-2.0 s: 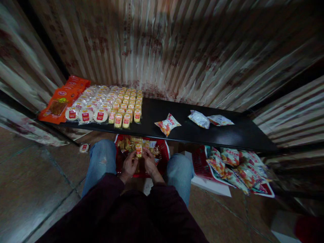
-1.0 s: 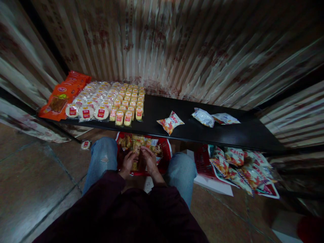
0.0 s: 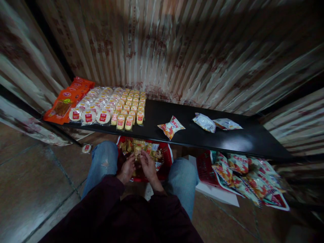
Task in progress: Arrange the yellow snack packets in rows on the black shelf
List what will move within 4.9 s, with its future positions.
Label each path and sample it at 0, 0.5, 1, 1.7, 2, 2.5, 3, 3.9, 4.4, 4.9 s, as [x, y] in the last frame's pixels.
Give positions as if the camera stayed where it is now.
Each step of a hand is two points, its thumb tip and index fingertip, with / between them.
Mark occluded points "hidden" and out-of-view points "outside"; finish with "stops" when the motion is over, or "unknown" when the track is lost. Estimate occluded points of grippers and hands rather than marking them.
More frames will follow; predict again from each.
yellow snack packet with red label: [137, 155] [139, 155] [142, 152] [142, 140] [142, 132] [142, 124] [141, 122] stops
left hand: [136, 157]/[137, 152] [139, 159]/[137, 151] [138, 161]/[140, 152] [137, 148]/[139, 143] [137, 140]/[140, 133] [138, 134]/[140, 127] [140, 135]/[140, 128] stops
right hand: [141, 156]/[140, 151] [141, 157]/[142, 152] [143, 155]/[143, 149] [142, 146]/[146, 138] [143, 136]/[146, 129] [143, 128]/[145, 121] [143, 128]/[144, 121] [145, 121]/[145, 117] [146, 120]/[145, 116] [147, 117]/[145, 115]

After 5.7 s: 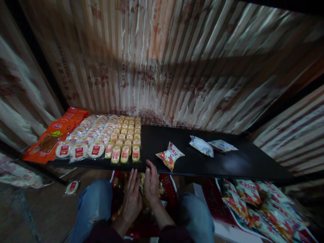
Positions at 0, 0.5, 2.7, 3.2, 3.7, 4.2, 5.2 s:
yellow snack packet with red label: hidden hidden [139, 189] [141, 194] stops
left hand: [137, 189]/[142, 175] [129, 195]/[132, 184] [132, 199]/[135, 192] [131, 191]/[133, 183] [134, 196]/[133, 195] [140, 201]/[138, 195] [142, 201]/[139, 198]
right hand: [148, 170]/[147, 162] [149, 193]/[145, 185] [143, 188]/[141, 188] [146, 190]/[142, 190] [149, 183]/[144, 187] [152, 187]/[145, 186] [147, 199]/[145, 191]

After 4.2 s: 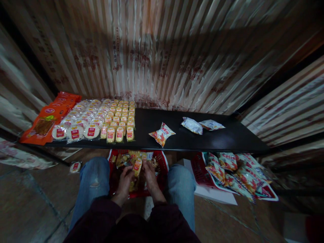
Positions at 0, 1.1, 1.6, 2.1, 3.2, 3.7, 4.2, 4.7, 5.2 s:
yellow snack packet with red label: [137, 167] [136, 167] [134, 165] [134, 167] [139, 166] [139, 167] [139, 162] [141, 148] [143, 136]
left hand: [134, 171]/[133, 168] [136, 172]/[134, 170] [135, 170]/[134, 168] [131, 170]/[133, 169] [137, 176]/[138, 168] [136, 176]/[137, 166] [135, 171]/[136, 163] [137, 157]/[138, 150] [140, 145]/[139, 138]
right hand: [145, 161]/[140, 161] [141, 170]/[140, 165] [139, 171]/[138, 165] [139, 172]/[137, 166] [140, 170]/[141, 164] [142, 170]/[143, 164] [142, 168]/[143, 161] [143, 152]/[144, 146] [145, 140]/[146, 135]

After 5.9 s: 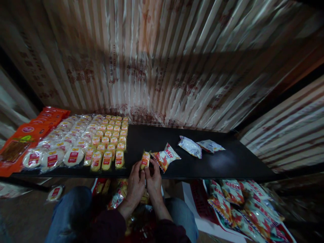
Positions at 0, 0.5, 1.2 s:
yellow snack packet with red label: [145, 161] [149, 159] [143, 152]
left hand: [142, 170]/[142, 161] [145, 167]/[147, 160] [139, 158]/[140, 153]
right hand: [147, 167]/[149, 159] [150, 165]/[152, 158] [143, 157]/[145, 151]

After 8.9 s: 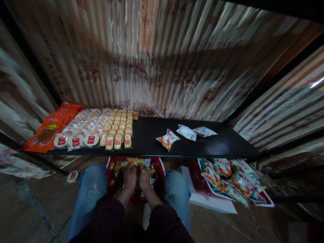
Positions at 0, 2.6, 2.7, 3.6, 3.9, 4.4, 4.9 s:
left hand: [134, 168]/[135, 167] [138, 180]/[142, 171] [138, 180]/[141, 172] [139, 175]/[141, 170] [141, 175]/[141, 170] [140, 175]/[138, 171] [135, 175]/[134, 172]

